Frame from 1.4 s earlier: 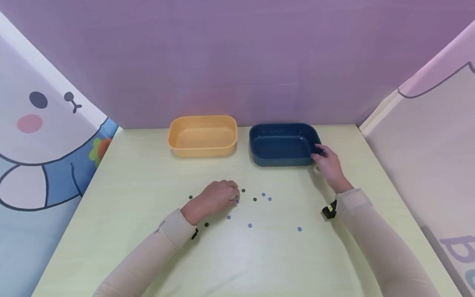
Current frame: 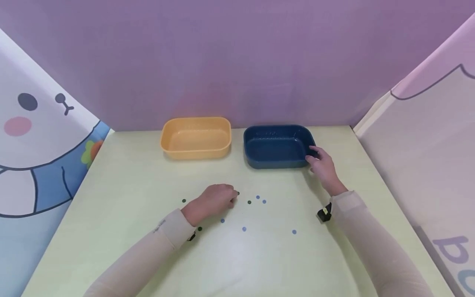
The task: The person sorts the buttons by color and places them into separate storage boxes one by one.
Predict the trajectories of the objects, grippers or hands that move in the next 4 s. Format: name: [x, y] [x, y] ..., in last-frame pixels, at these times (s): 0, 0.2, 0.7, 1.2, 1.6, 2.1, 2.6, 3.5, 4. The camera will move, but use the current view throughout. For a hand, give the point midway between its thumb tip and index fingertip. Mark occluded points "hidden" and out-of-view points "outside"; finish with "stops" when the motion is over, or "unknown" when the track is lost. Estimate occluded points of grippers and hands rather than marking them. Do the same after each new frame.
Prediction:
left hand: [230, 206] [230, 206] [230, 204] [238, 195] [243, 184] [247, 172] [250, 164] [261, 152] [268, 147]

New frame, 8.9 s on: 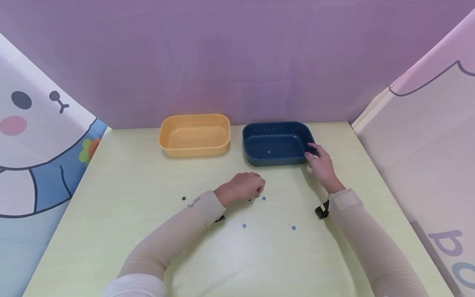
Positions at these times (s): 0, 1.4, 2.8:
left hand: [255, 194] [255, 194] [265, 174]

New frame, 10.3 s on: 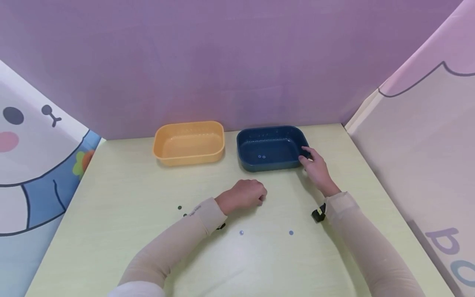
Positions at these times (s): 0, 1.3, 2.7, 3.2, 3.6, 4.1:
small blue button: hidden hidden [264, 189] [264, 181] [265, 176] [265, 162]
left hand: [257, 203] [258, 201] [263, 190] [263, 183] [264, 177] [263, 162]

